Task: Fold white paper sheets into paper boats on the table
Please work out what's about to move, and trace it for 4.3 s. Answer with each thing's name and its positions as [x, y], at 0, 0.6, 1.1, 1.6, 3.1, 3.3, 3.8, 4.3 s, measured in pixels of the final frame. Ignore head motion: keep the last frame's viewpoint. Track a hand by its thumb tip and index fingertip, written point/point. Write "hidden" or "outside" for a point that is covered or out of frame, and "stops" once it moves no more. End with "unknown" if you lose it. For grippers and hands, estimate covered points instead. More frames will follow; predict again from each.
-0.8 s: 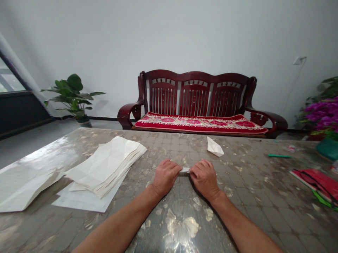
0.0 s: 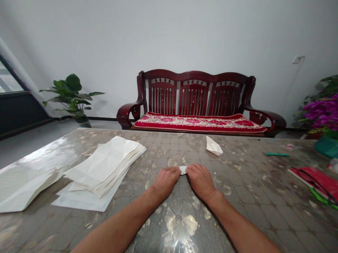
left hand: [177, 176]/[180, 177] [170, 175]/[174, 169] [177, 178]/[182, 171] [175, 174]/[175, 173] [170, 159]/[172, 157] [169, 158]/[172, 157] [172, 165]/[174, 159] [173, 167]/[176, 159]
right hand: [189, 172]/[187, 174] [194, 175]/[190, 174] [187, 178]/[181, 170] [197, 175]/[191, 168] [197, 169]/[194, 158] [198, 169]/[194, 158] [199, 169]/[194, 157] [196, 172]/[191, 159]

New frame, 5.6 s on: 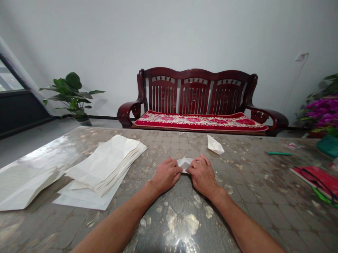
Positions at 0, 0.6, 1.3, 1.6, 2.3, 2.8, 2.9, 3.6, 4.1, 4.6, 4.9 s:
left hand: [180, 173]/[181, 173] [180, 174]/[180, 174] [178, 172]/[181, 163] [176, 171]/[179, 161] [180, 176]/[184, 169] [178, 171]/[182, 163] [177, 170]/[180, 162] [179, 165]/[181, 160] [182, 161]/[177, 165] [184, 167]/[182, 161] [183, 168]/[183, 160]
right hand: [191, 171]/[186, 173] [192, 172]/[186, 173] [200, 171]/[189, 164] [199, 171]/[190, 161] [196, 173]/[186, 162] [199, 173]/[189, 165] [199, 172]/[190, 166] [192, 165]/[195, 169] [190, 169]/[187, 167] [190, 170]/[185, 163] [190, 170]/[186, 163]

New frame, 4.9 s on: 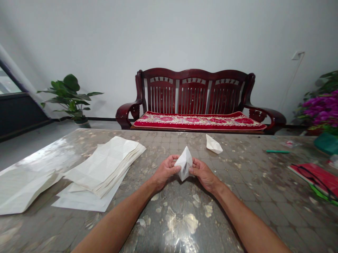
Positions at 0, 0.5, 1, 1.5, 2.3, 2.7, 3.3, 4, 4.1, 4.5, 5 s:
white paper boat: [184, 164] [184, 164] [184, 162] [185, 168] stops
left hand: [182, 168]/[182, 160] [181, 169]/[181, 161] [182, 170]/[180, 163] [178, 176]/[187, 175] [181, 180]/[186, 176] [181, 177]/[180, 166] [165, 158]/[168, 152] [167, 162]/[172, 157] stops
right hand: [189, 170]/[185, 163] [190, 170]/[185, 163] [190, 171]/[187, 164] [191, 169]/[188, 169] [187, 171]/[185, 171] [197, 169]/[189, 166] [200, 166]/[196, 161] [202, 169]/[199, 163] [202, 171]/[198, 164] [204, 177]/[199, 168] [200, 184]/[196, 176]

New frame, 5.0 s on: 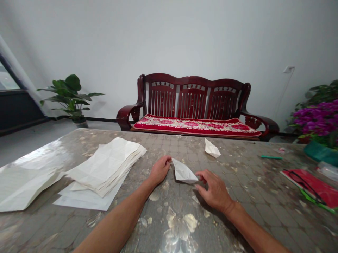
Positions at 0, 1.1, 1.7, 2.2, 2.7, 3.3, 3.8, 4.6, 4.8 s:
white paper boat: [184, 172] [232, 147] [225, 150] stops
left hand: [167, 164]/[172, 161] [168, 163]/[172, 160] [168, 164]/[172, 162] [168, 164]/[172, 162] [168, 164]/[172, 163] [168, 165]/[173, 162] [144, 151]/[145, 144] [122, 156]/[120, 159] [126, 157]/[122, 158]
right hand: [200, 186]/[196, 178] [238, 156]/[238, 156] [232, 156]/[231, 156] [233, 159]/[231, 153] [232, 158]/[232, 152] [229, 173]/[230, 168] [192, 177]/[189, 172] [190, 177]/[188, 175] [190, 176]/[188, 175]

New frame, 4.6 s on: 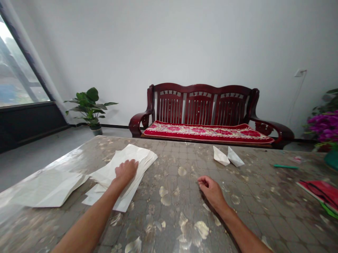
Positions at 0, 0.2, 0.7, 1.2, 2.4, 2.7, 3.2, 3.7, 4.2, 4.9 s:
creased white paper sheet: [121, 165] [122, 164] [127, 164] [180, 179] [191, 174] [190, 176] [189, 177] stops
left hand: [136, 162]/[134, 165] [140, 162]/[136, 163] [144, 162]/[146, 159] [189, 198]/[193, 187] [171, 176]/[167, 186] [168, 178]/[165, 184] [168, 176]/[164, 183] [167, 178]/[164, 182] [166, 181]/[175, 174] [187, 184]/[190, 177]
right hand: [200, 184]/[197, 182] [200, 183]/[197, 182] [202, 182]/[200, 177] [206, 188]/[198, 185] [213, 177]/[211, 180] [214, 177]/[211, 179] [213, 179]/[215, 184] [214, 179]/[213, 181] [212, 179]/[207, 173] [207, 182]/[201, 182]

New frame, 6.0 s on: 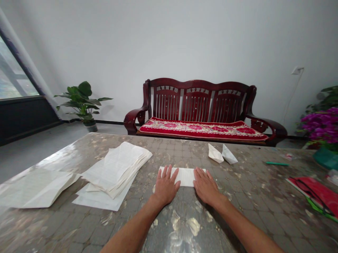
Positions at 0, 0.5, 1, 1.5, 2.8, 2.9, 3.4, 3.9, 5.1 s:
creased white paper sheet: [183, 177] [183, 176] [184, 177] [184, 176] [190, 181] [191, 182] [191, 184] [190, 185] [184, 170]
left hand: [178, 181]/[178, 169] [176, 180]/[177, 170] [169, 176]/[170, 167] [164, 172]/[164, 164] [166, 173]/[171, 172] [167, 171]/[172, 168] [172, 171]/[174, 168] [166, 173]/[172, 175] [174, 179]/[175, 178]
right hand: [195, 181]/[194, 171] [180, 174]/[182, 165] [199, 176]/[200, 166] [206, 176]/[202, 168] [205, 171]/[196, 168] [200, 179]/[191, 171] [186, 184]/[182, 172] [196, 175]/[195, 163] [198, 177]/[198, 180]

